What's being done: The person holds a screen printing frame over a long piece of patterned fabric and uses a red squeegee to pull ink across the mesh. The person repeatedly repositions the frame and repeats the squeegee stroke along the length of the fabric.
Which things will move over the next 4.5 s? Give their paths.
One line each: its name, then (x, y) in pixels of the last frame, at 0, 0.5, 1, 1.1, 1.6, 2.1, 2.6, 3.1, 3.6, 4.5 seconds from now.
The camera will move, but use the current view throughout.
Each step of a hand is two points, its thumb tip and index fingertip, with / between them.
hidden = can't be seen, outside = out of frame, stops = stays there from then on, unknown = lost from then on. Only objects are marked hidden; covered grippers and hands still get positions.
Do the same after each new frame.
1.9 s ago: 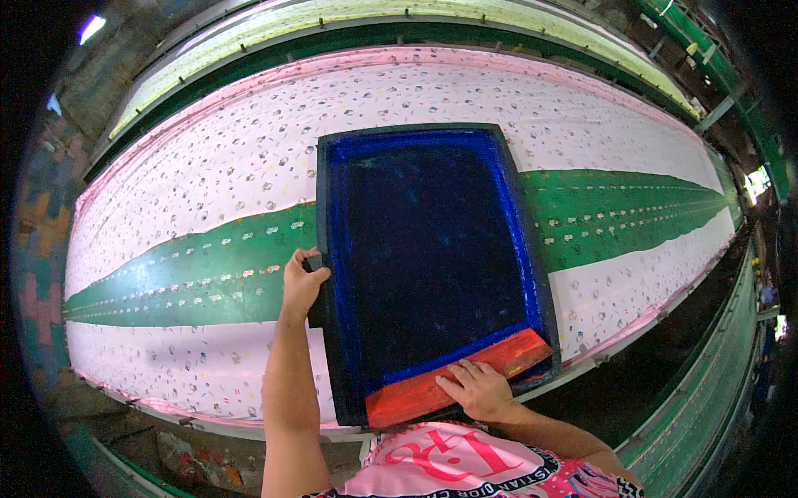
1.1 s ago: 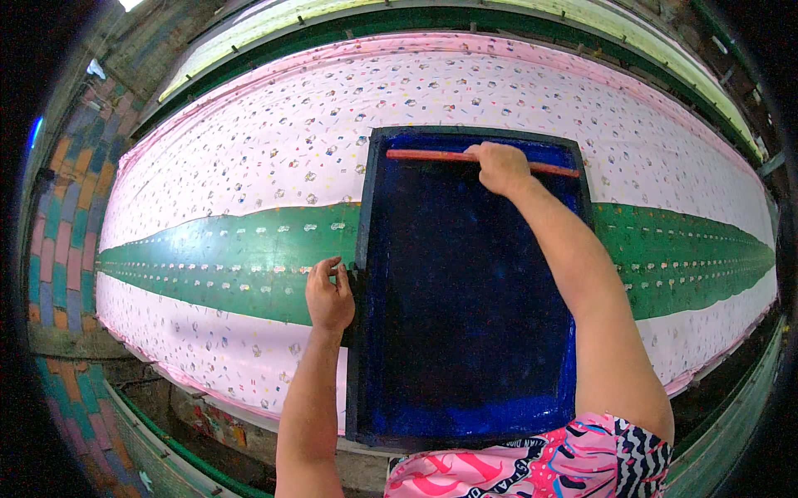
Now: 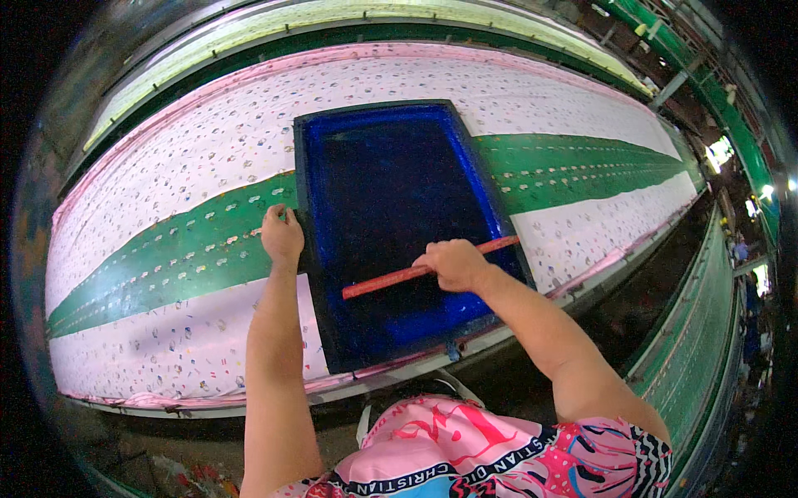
blue-inked screen printing frame: (399, 222) (401, 210) (398, 206) (400, 207) (397, 211) (422, 206) (517, 178) (563, 177) (569, 179) (565, 190)
red squeegee: (436, 266) (446, 324) (432, 324) (434, 323) (436, 328) (444, 325) (561, 265) (615, 247) stops
left hand: (291, 210)/(285, 208) (314, 243)/(292, 234) (302, 249)/(282, 248) (303, 249)/(281, 248) (302, 254)/(283, 254) (289, 246)/(282, 246) (437, 191)/(423, 190) (542, 194)/(532, 188) (552, 196)/(544, 191) (534, 179)/(523, 169)
right hand: (440, 271)/(420, 267) (433, 347)/(429, 317) (502, 273)/(505, 242) (504, 262)/(512, 226) (512, 243)/(511, 228) (537, 217)/(523, 203) (601, 191)/(590, 180) (631, 195)/(622, 191) (635, 197)/(625, 193) (629, 250)/(620, 240)

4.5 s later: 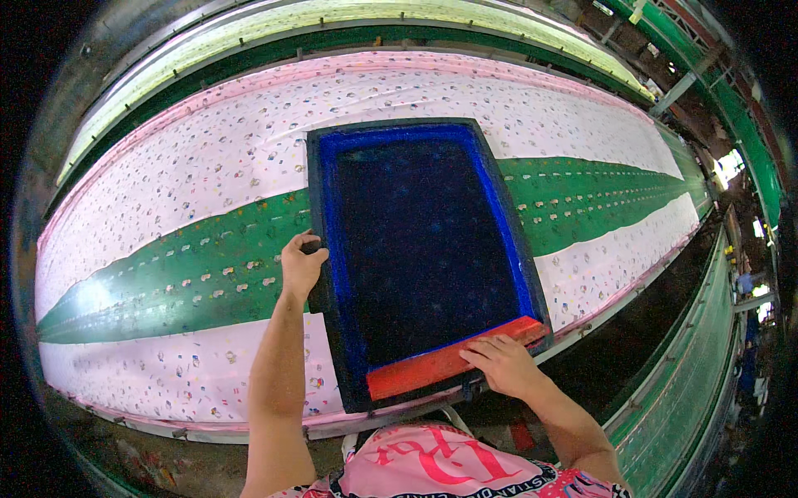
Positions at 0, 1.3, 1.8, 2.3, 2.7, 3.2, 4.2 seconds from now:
red squeegee: (461, 357) (459, 352) (413, 194) (406, 129) (410, 150) (447, 283) (472, 362)
left hand: (324, 248)/(312, 233) (325, 247)/(316, 234) (301, 240)/(294, 233) (300, 246)/(293, 239) (297, 244)/(291, 238) (302, 229)/(294, 221) (305, 277)/(287, 279)
right hand: (484, 369)/(465, 354) (462, 360)/(445, 343) (414, 199)/(401, 190) (408, 134)/(392, 128) (413, 154)/(402, 153) (452, 289)/(433, 283) (503, 354)/(500, 331)

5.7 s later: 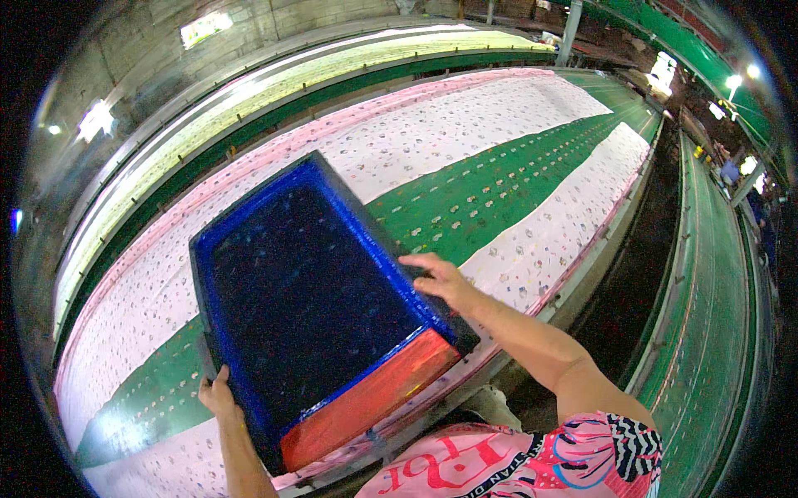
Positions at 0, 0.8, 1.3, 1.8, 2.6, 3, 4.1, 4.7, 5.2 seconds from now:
blue-inked screen printing frame: (312, 301) (439, 231) (457, 223) (462, 229) stops
red squeegee: (372, 401) (524, 300) (535, 289) (533, 295) (530, 278) (539, 289) (417, 167) (413, 161) (491, 237)
left hand: (224, 369)/(219, 366) (387, 292)/(374, 290) (407, 280)/(392, 278) (402, 279)/(377, 281) (395, 251)/(381, 246) (398, 250)/(384, 244) (369, 259)/(368, 261) (368, 263)/(369, 266) (365, 250)/(363, 255)
right hand: (412, 285)/(400, 262) (545, 214)/(532, 208) (557, 211)/(542, 206) (556, 299)/(539, 288) (539, 279)/(522, 278) (549, 290)/(531, 288) (418, 167)/(407, 168) (415, 162)/(407, 164) (495, 237)/(481, 243)

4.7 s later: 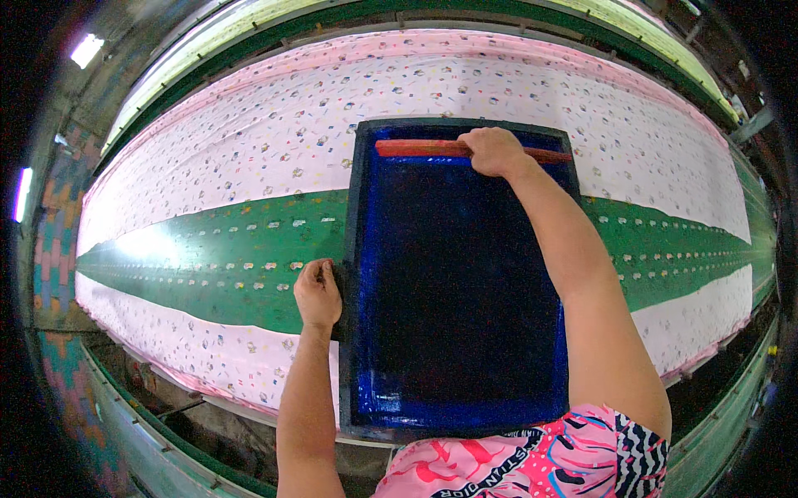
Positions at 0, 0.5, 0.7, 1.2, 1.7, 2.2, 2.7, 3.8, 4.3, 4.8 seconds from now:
blue-inked screen printing frame: (461, 271) (461, 271) (461, 271) (470, 275) (476, 287) (477, 287) (497, 293) (666, 260) (669, 263) (660, 266)
red squeegee: (475, 151) (481, 329) (475, 386) (472, 416) (461, 407) (460, 413) (464, 412) (678, 362) stops
left hand: (326, 262)/(329, 263) (332, 244)/(332, 244) (335, 244)/(332, 240) (354, 290)/(336, 284) (338, 291)/(318, 295) (336, 294)/(318, 292) (325, 289)/(309, 287) (632, 293)/(626, 290) (642, 293)/(636, 290) (639, 293)/(632, 291)
right hand: (475, 154)/(465, 149) (484, 333)/(466, 325) (478, 390)/(462, 380) (449, 438)/(456, 410) (546, 392)/(563, 365) (571, 350)/(580, 328) (605, 358)/(601, 321) (721, 305)/(711, 291) (723, 312)/(714, 295) (713, 318)/(714, 303)

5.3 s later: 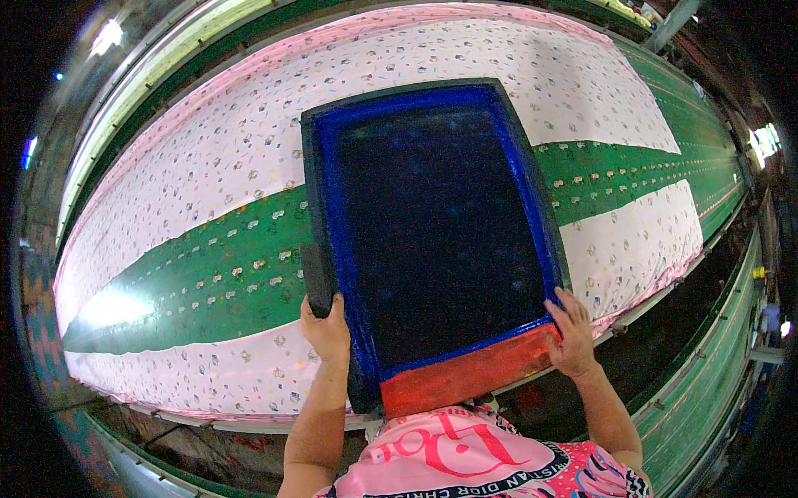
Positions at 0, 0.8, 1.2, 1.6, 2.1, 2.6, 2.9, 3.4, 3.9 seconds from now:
blue-inked screen printing frame: (430, 234) (437, 249) (442, 251) (435, 238) (438, 233) (432, 230) (429, 234) (436, 233) (436, 233)
red squeegee: (474, 372) (475, 343) (477, 365) (473, 356) (482, 369) (486, 369) (483, 370) (483, 372) (455, 280)
left hand: (337, 297)/(320, 292) (332, 285)/(320, 272) (333, 282)/(319, 268) (335, 284)/(323, 275) (343, 288)/(319, 273) (324, 248)/(311, 220) (317, 255)/(307, 225) (317, 253)/(306, 224) (310, 235)/(303, 226)
right hand: (552, 324)/(559, 294) (504, 347)/(485, 335) (495, 371)/(484, 361) (467, 369)/(453, 355) (487, 378)/(468, 365) (486, 384)/(468, 367) (477, 387)/(460, 371) (473, 389)/(461, 374) (454, 290)/(437, 274)

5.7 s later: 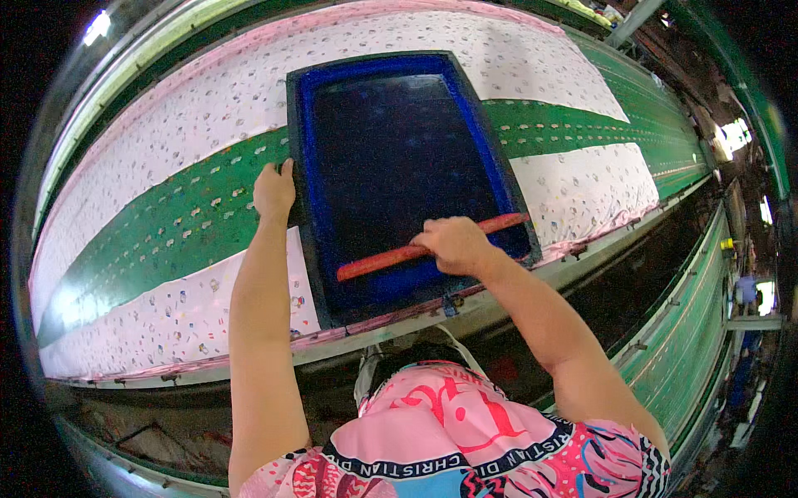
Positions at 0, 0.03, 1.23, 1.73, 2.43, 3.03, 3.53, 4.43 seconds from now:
blue-inked screen printing frame: (399, 171) (399, 171) (389, 167) (396, 163) (533, 127) (574, 125) (577, 132) (561, 142)
red squeegee: (435, 245) (436, 252) (442, 277) (445, 277) (604, 207) (637, 199) (636, 199) (628, 202)
left hand: (289, 163)/(273, 169) (286, 167)/(270, 173) (278, 202)/(257, 210) (273, 211)/(257, 221) (451, 134)/(432, 129) (546, 138)/(538, 133) (553, 142)/(545, 137) (535, 119)/(517, 102)
right hand: (436, 253)/(420, 245) (434, 259)/(419, 250) (498, 194)/(500, 168) (525, 179)/(516, 162) (620, 143)/(611, 128) (644, 154)/(635, 145) (641, 157)/(634, 147) (643, 193)/(643, 180)

